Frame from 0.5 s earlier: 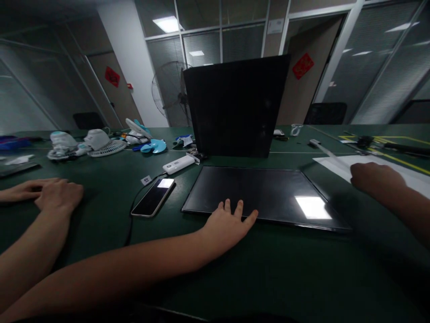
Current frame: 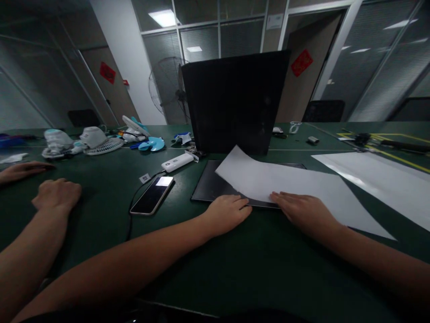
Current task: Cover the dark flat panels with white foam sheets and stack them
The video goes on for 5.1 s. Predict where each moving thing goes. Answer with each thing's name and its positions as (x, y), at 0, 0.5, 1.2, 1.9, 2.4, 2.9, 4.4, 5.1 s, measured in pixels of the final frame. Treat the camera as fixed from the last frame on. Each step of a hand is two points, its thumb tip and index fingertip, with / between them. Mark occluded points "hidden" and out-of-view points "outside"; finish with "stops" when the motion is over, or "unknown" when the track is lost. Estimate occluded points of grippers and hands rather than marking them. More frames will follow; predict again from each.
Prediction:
dark flat panel: (232, 187) (262, 187) (262, 187) (262, 187) (262, 187) (262, 187) hidden hidden
white sheet: (296, 187) (262, 186) (258, 183) (262, 184) (262, 184) (262, 184) hidden hidden
white sheet: (383, 181) (383, 181) (383, 181) (389, 176) (388, 176) (388, 176) (265, 183) (263, 183)
left hand: (244, 213)/(253, 208) (243, 211)/(238, 205) (238, 207)/(238, 199) (238, 206)/(236, 199) (237, 206)/(235, 199) (237, 207)/(236, 199) (230, 199)/(234, 198) (227, 201)/(232, 200)
right hand: (283, 207)/(269, 198) (279, 212)/(266, 198) (291, 205)/(279, 188) (349, 178)/(360, 177) unknown

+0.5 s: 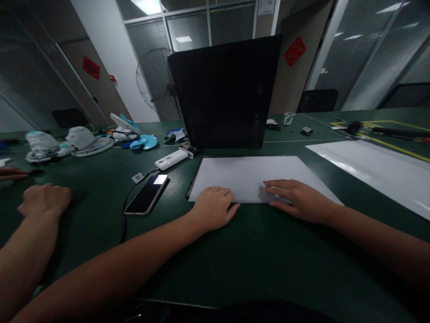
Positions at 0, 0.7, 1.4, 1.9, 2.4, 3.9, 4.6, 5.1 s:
white sheet: (380, 169) (380, 169) (380, 163) (379, 163) (379, 163) (259, 176) stops
left hand: (239, 205)/(234, 199) (233, 201)/(233, 193) (233, 201)/(231, 193) (232, 200)/(231, 194) (232, 201)/(231, 193) (225, 193)/(229, 193) (222, 196)/(227, 195) (220, 199)/(227, 195)
right hand: (274, 203)/(261, 190) (286, 196)/(274, 180) (342, 166)/(352, 165) unknown

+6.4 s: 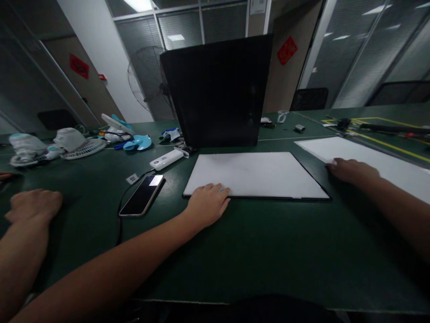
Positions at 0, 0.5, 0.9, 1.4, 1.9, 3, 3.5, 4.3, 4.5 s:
white sheet: (370, 160) (361, 155) (294, 170) (276, 175) (251, 173) stops
left hand: (229, 199)/(229, 190) (228, 199)/(229, 191) (228, 199)/(229, 190) (229, 195)/(245, 187) (217, 190)/(224, 185) (217, 194)/(221, 192) (226, 196)/(219, 196) (227, 196)/(222, 191) (228, 196)/(226, 184)
right hand: (326, 164)/(335, 164) (332, 154)/(337, 156) (280, 186)/(274, 181) (277, 194)/(268, 190) (278, 196)/(268, 191) (283, 194)/(274, 190) (283, 196)/(274, 191) (283, 197)/(272, 191) (283, 197)/(270, 190)

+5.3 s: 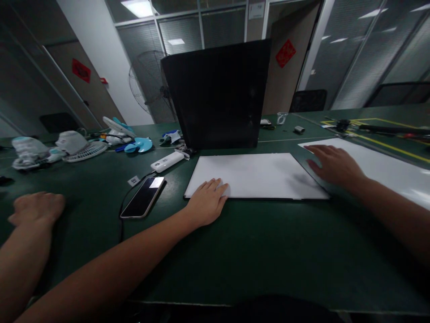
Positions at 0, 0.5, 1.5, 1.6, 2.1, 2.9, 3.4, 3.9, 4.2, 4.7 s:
glossy white sheet: (374, 165) (373, 164) (373, 166) (372, 165) (326, 149) (277, 172) (272, 177) (253, 174) (249, 172) (248, 173)
left hand: (227, 196)/(228, 185) (228, 197)/(229, 183) (228, 198)/(230, 187) (228, 198)/(231, 187) (228, 198)/(231, 187) (226, 190)/(217, 193) (223, 191)/(232, 186) (210, 189)/(215, 187) (205, 187)/(211, 187) (207, 189)/(212, 190)
right hand: (308, 163)/(306, 149) (332, 160)/(348, 162) (340, 160)/(348, 160) (343, 160)/(350, 159) (323, 152)/(324, 141) (286, 175)/(279, 159) (278, 189)/(265, 174) (282, 195)/(266, 187) (286, 191)/(272, 186) (288, 191)/(275, 189)

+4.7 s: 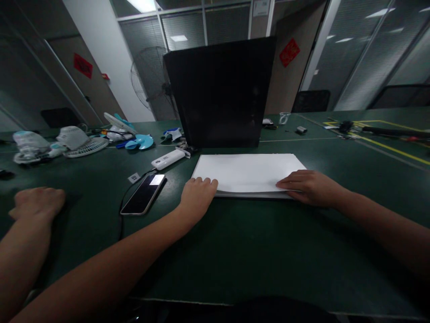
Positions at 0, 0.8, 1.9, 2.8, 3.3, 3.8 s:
left hand: (207, 188)/(212, 189) (209, 193)/(211, 196) (220, 190)/(216, 178) (214, 184)/(200, 175) stops
right hand: (289, 191)/(276, 189) (287, 195)/(275, 191) (286, 197)/(273, 190) (298, 172)/(300, 168) (300, 167)/(303, 169) (307, 157)/(304, 159)

